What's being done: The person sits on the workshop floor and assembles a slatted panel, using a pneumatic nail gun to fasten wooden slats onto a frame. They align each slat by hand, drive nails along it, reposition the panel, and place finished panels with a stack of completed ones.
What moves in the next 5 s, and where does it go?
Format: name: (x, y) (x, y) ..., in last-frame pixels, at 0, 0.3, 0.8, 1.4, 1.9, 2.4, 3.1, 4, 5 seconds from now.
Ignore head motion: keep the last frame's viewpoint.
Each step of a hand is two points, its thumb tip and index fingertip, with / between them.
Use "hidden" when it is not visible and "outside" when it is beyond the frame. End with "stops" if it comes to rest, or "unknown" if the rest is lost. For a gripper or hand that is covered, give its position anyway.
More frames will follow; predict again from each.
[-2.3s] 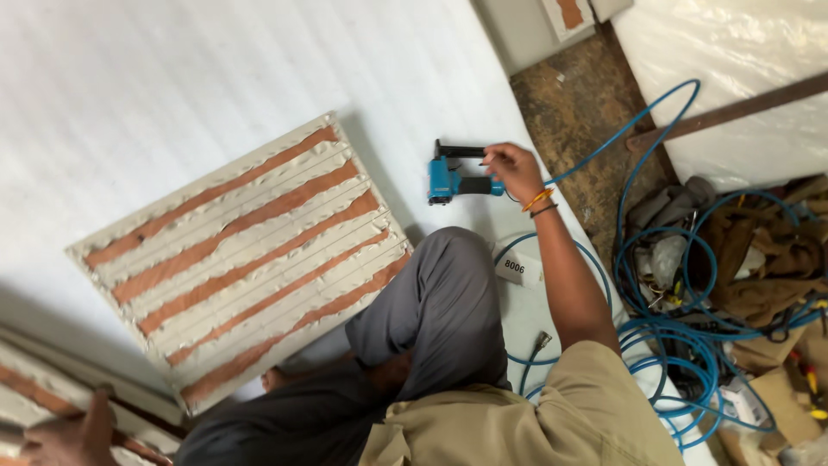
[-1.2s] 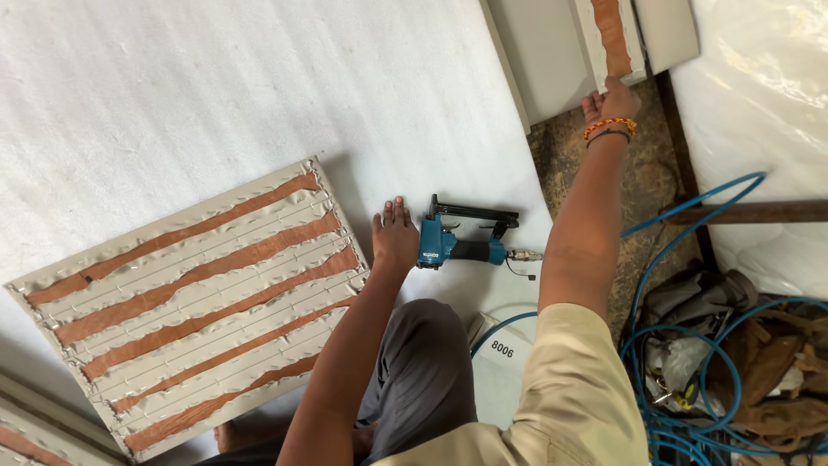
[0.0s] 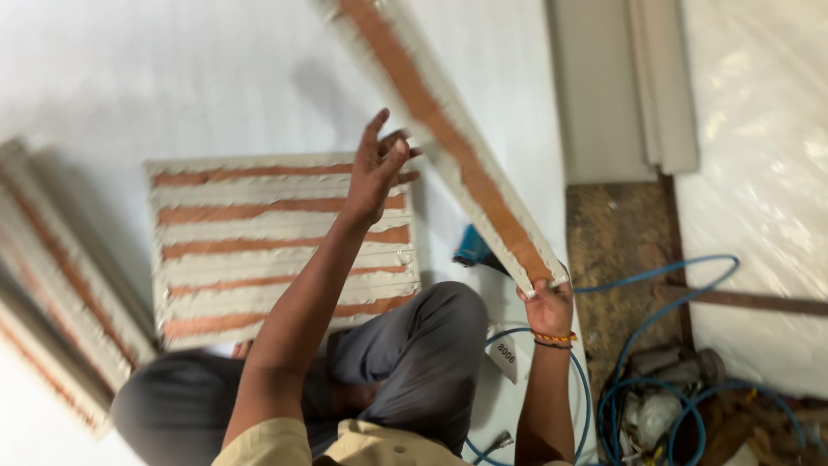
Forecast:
beige-wrapped wooden slat: (437, 127) (302, 196) (217, 246) (207, 245) (218, 237) (197, 260) (218, 246) (337, 210) (286, 302)
beige and brown slatted panel: (282, 246) (282, 246) (282, 246) (282, 246) (282, 246) (282, 246) (282, 246) (280, 231) (225, 223)
left hand: (403, 149)/(394, 133) (282, 203)/(273, 186) (229, 257)/(217, 235) (226, 265)/(211, 237) (243, 266)/(227, 235) (150, 251)/(155, 245) (144, 251)/(146, 236) (297, 311)/(295, 315) (153, 270)/(152, 268)
right hand: (542, 281)/(547, 258) (488, 264)/(491, 236) (271, 266)/(274, 226) (223, 242)/(224, 226) (230, 238)/(234, 223) (221, 253)/(220, 237) (290, 294)/(271, 234) (377, 250)/(366, 201) (322, 316)/(295, 277)

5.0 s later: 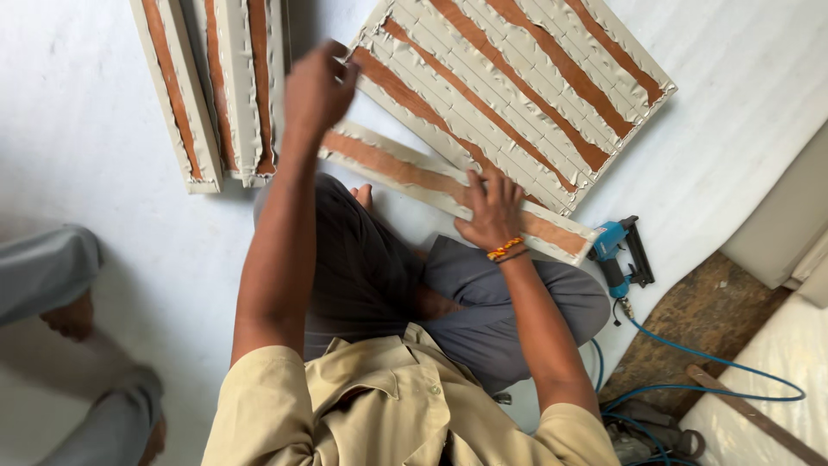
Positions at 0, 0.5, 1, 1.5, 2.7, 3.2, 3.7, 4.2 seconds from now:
beige-wrapped wooden slat: (440, 184) (411, 169) (417, 179) (402, 183) (399, 177) (401, 177) (410, 177) (420, 178)
left hand: (360, 70)/(353, 65) (326, 76)/(310, 68) (330, 84)/(313, 73) (321, 100)/(299, 77) (307, 86)/(300, 73) (305, 75)/(299, 70) (311, 83)/(304, 82) (319, 88)/(312, 93)
right hand: (462, 217)/(472, 169) (427, 203)/(442, 164) (490, 205)/(501, 195) (522, 265)/(535, 268) (534, 249)/(530, 251) (540, 245)/(534, 245) (548, 236)/(543, 237) (562, 228)/(556, 230)

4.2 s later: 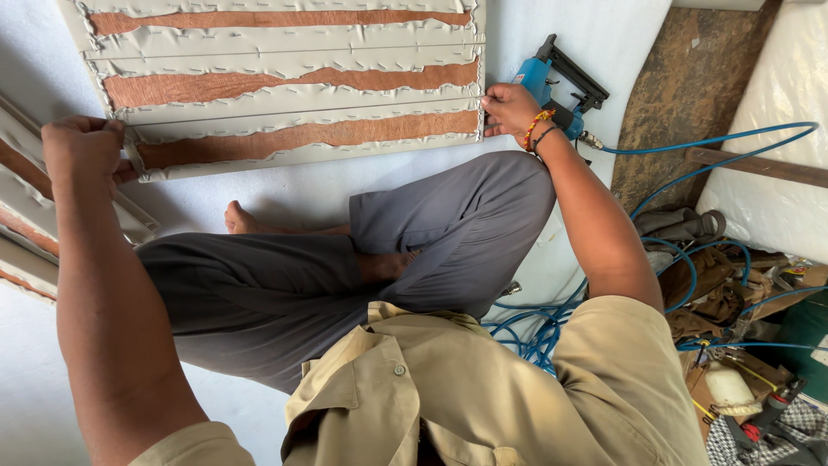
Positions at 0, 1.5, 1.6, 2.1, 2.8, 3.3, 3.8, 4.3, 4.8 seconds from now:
beige-wrapped wooden slat: (308, 135) (334, 123) (334, 124) (335, 121) (321, 129) (327, 123) stops
left hand: (119, 118)/(120, 127) (137, 112)/(135, 120) (137, 111)/(134, 120) (136, 106)/(120, 110) (388, 157)/(376, 94) (427, 139)/(445, 83) (429, 127)/(448, 80) stops
right hand: (479, 98)/(476, 104) (494, 82)/(491, 85) (494, 82)/(491, 86) (488, 80)/(485, 86) (480, 86)/(480, 91) (478, 87)/(481, 92) (478, 69)/(479, 79) (479, 75)/(483, 87) (483, 72)/(488, 86)

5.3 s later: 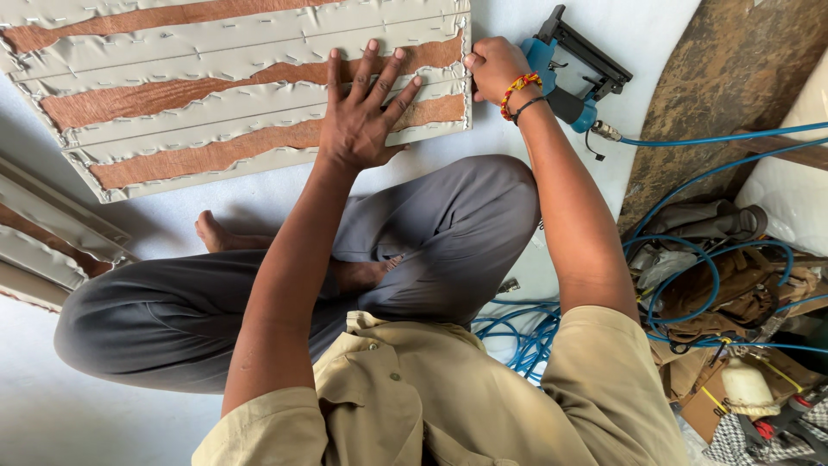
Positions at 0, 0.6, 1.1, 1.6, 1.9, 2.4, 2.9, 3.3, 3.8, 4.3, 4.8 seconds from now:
blue pneumatic nail gun: (569, 73) (569, 73) (569, 73) (569, 73) (569, 73) (569, 73) (569, 73) (569, 73) (545, 69) (554, 77) (503, 104)
left hand: (408, 146)/(421, 76) (410, 148)/(424, 80) (416, 149)/(435, 69) (414, 148)/(434, 68) (414, 146)/(434, 69) (402, 136)/(421, 60) (381, 101)/(413, 53) (404, 113)/(423, 71) (398, 142)/(403, 61) (399, 147)/(405, 62) (393, 142)/(409, 62)
right hand: (466, 54)/(472, 71) (464, 56)/(472, 70) (486, 42)/(483, 50) (488, 36)/(484, 47) (489, 34)/(483, 44) (479, 22)/(475, 36) (464, 21)/(464, 32) (473, 49)/(474, 62) (511, 70)/(530, 70) (548, 114)/(560, 82) (506, 116)/(499, 82)

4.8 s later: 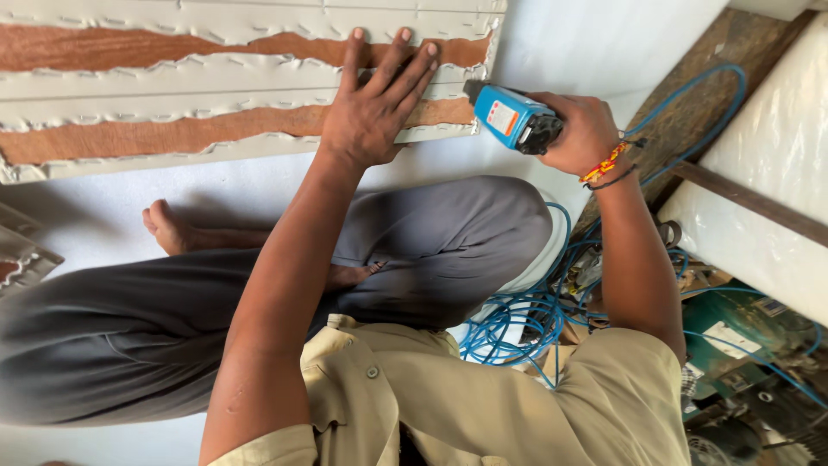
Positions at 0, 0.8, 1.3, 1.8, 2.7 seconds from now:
blue pneumatic nail gun: (517, 116) (525, 111) (496, 115) (560, 93) (514, 138)
left hand: (396, 137)/(435, 57) (397, 135)/(436, 61) (402, 112)/(437, 55) (401, 119)/(436, 57) outside
right hand: (525, 133)/(526, 99) (531, 125)/(535, 93) (504, 130)/(504, 95) (549, 118)/(571, 85) (374, 140)/(355, 123)

